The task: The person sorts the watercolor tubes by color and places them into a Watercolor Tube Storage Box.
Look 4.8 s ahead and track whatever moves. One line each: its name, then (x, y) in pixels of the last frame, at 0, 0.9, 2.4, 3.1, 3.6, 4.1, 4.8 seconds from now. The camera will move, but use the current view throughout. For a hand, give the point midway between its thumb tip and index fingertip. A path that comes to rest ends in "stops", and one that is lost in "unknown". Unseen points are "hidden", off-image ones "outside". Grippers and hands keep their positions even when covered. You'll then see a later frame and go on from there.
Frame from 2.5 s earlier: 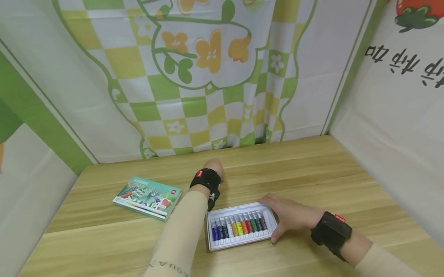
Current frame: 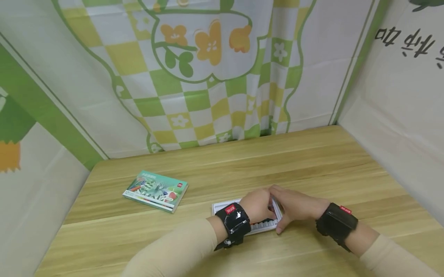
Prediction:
white tray of paint tubes: (246, 217) (246, 217) (246, 217) (246, 217) (246, 217) (245, 216) (250, 208)
left hand: (265, 214) (266, 215) (214, 234) (230, 233) (223, 234) (224, 232) (220, 206)
right hand: (262, 212) (260, 212) (262, 225) (253, 225) (259, 223) (256, 214) (250, 197)

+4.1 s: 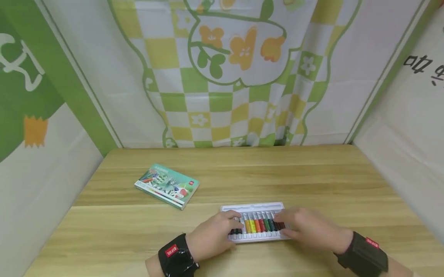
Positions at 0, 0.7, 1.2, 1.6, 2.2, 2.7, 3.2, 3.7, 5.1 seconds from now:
white tray of paint tubes: (255, 222) (260, 216) (254, 210) (257, 212) (257, 215) (259, 220) (262, 224) (262, 229) (250, 217)
teal illustrated watercolor box sleeve: (167, 185) (167, 185) (167, 185) (167, 185) (169, 186) (201, 178) (224, 176) (229, 174) (229, 176)
left hand: (234, 236) (231, 209) (233, 196) (232, 196) (181, 195) (206, 192) (224, 189) (226, 189) (227, 192)
right hand: (267, 223) (261, 205) (259, 206) (262, 211) (264, 210) (266, 215) (269, 217) (269, 220) (264, 221)

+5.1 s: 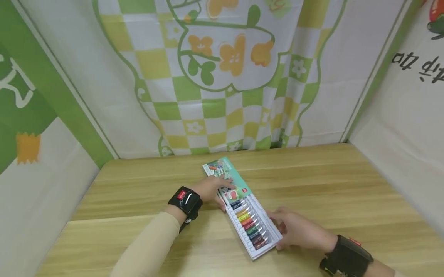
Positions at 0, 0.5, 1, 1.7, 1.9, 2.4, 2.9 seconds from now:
white tray of paint tubes: (250, 222) (244, 214) (234, 198) (239, 207) stops
right hand: (263, 225) (258, 220) (249, 208) (249, 205) (248, 200) stops

